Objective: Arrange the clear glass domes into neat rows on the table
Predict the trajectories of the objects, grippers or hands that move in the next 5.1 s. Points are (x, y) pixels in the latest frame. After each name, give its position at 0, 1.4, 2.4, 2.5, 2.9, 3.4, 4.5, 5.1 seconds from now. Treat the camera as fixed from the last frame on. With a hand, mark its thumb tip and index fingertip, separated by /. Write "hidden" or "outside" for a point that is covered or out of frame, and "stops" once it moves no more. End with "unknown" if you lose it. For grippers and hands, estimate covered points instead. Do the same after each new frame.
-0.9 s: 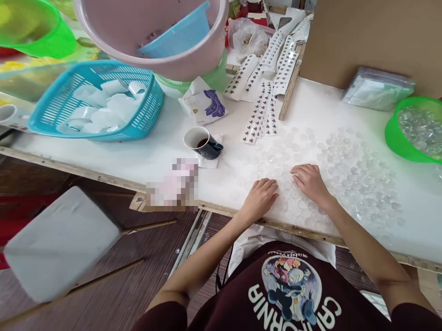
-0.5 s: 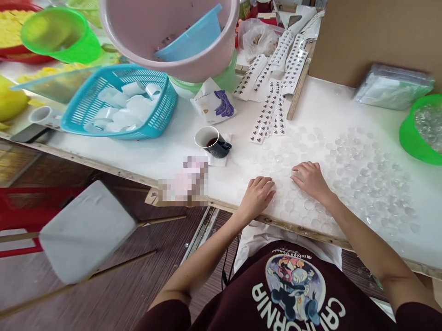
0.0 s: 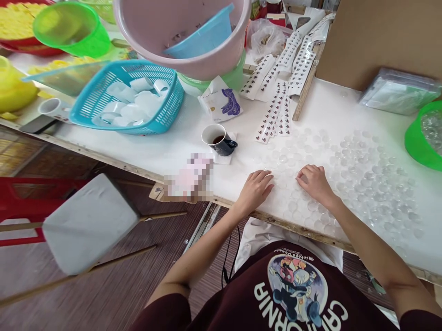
left hand: (273, 185)/(276, 178) (266, 173)/(267, 170) (275, 200)/(279, 197) (274, 201)/(277, 196) (263, 197)/(265, 193) (281, 195)/(286, 191) (286, 188)/(290, 183) (286, 185)/(292, 180)
right hand: (298, 177)/(299, 180) (311, 187)/(310, 188) (290, 203)/(288, 203) (290, 199)/(288, 199) (300, 194)/(296, 194) (292, 198)/(290, 195) (298, 205)/(295, 201) (303, 192)/(301, 191)

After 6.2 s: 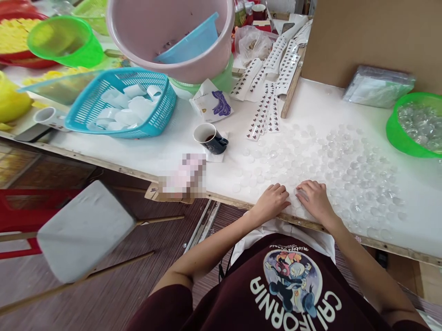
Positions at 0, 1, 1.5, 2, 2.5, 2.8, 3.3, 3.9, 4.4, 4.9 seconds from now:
left hand: (288, 203)/(286, 201) (284, 192)/(286, 190) (277, 190)/(282, 187) (277, 190)/(277, 189) (278, 185)/(283, 178) (247, 179)/(250, 175) (259, 192)/(263, 189) (278, 202)/(284, 194) (274, 199)/(279, 191) (277, 199)/(282, 194)
right hand: (299, 192)/(297, 190) (303, 183)/(302, 177) (302, 181)/(298, 179) (296, 195)/(291, 196) (285, 206)/(281, 209) (279, 206)/(277, 209) (285, 196)/(282, 193) (295, 191)/(290, 190) (324, 176)/(319, 174) (313, 142)/(308, 136)

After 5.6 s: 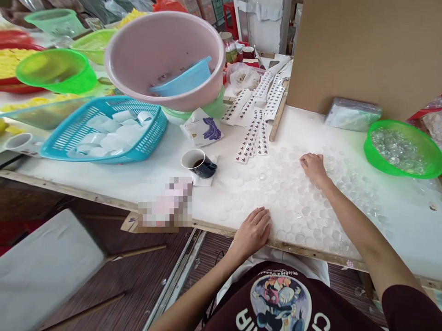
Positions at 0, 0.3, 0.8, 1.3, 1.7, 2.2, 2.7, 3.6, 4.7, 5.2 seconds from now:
clear glass dome: hidden hidden hidden hidden hidden (259, 170) (262, 171) (275, 182) (275, 186) (275, 187)
left hand: (269, 225)/(274, 218) (269, 225)/(274, 219) (269, 224)/(272, 218) (269, 225)/(273, 219) (267, 210)/(270, 206) (263, 179)/(266, 175) (269, 173)/(262, 167) (276, 189)/(279, 178) (278, 193)/(280, 182) (277, 194)/(280, 183)
right hand: (302, 162)/(299, 163) (304, 159)/(302, 157) (306, 149)/(301, 146) (304, 162)/(299, 160) (307, 156)/(301, 153) (306, 159)/(303, 157) (283, 172)/(281, 172) (275, 183)/(278, 186) (275, 188)/(279, 190) (277, 188)/(279, 192)

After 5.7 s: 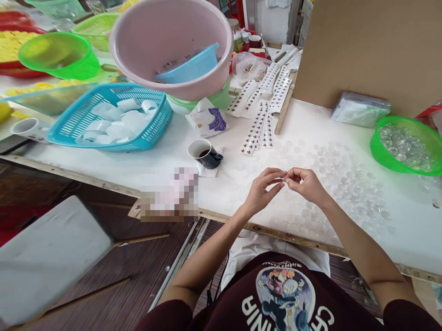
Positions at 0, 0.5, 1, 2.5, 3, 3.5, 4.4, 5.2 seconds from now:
clear glass dome: hidden hidden hidden hidden hidden (345, 171) (324, 173) hidden
left hand: (284, 185)/(288, 175) (283, 184)/(285, 176) (281, 187)/(281, 180) (265, 176)/(270, 172) (267, 186)/(271, 179) (273, 191)/(278, 183) (271, 203)/(277, 196) (310, 150)/(316, 149)
right hand: (286, 181)/(286, 184) (284, 184)/(285, 187) (286, 190)/(285, 191) (302, 169)/(299, 169) (308, 168)/(304, 164) (342, 172)/(339, 165) (325, 174)/(323, 175) (328, 156)/(323, 154)

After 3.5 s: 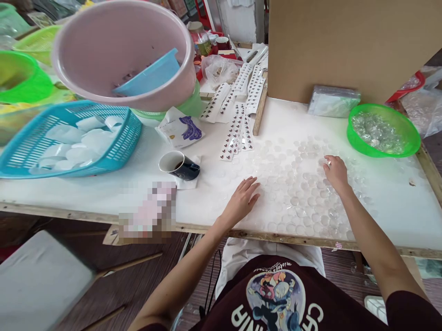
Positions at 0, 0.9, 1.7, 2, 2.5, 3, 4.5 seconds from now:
clear glass dome: (328, 164) (308, 168) hidden hidden hidden hidden hidden
left hand: (258, 194)/(262, 185) (256, 206)/(261, 198) (292, 147)/(298, 146) (287, 140)/(292, 137) (296, 146)/(301, 145) (292, 141)/(299, 141) (298, 147)/(302, 146)
right hand: (325, 165)/(322, 158) (309, 169)/(307, 170) (310, 150)/(305, 149) (303, 159)/(299, 156) (310, 144)/(305, 143) (303, 146)/(297, 145) (312, 144)/(310, 142)

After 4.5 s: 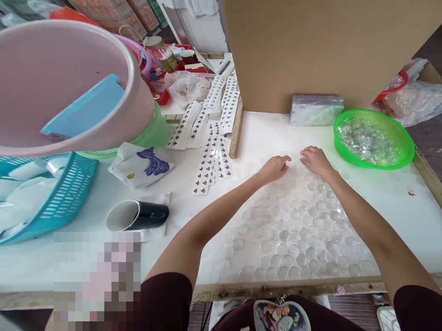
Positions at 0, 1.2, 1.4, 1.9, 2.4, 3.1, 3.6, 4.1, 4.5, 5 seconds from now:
left hand: (285, 165)/(290, 163) (289, 159)/(296, 158) (284, 159)/(291, 156) (285, 173)/(291, 172) (293, 175)/(298, 174) (285, 170)/(290, 171) (247, 184)/(252, 182) (267, 201)/(271, 188) (279, 199)/(284, 194) (280, 192)/(280, 192)
right hand: (301, 158)/(299, 155) (313, 153)/(308, 148) (315, 153)/(311, 148) (308, 167)/(303, 166) (305, 170)/(299, 166) (316, 161)/(312, 156) (321, 157)/(319, 151) (293, 188)/(287, 184) (290, 186)/(286, 184) (297, 178)/(294, 174)

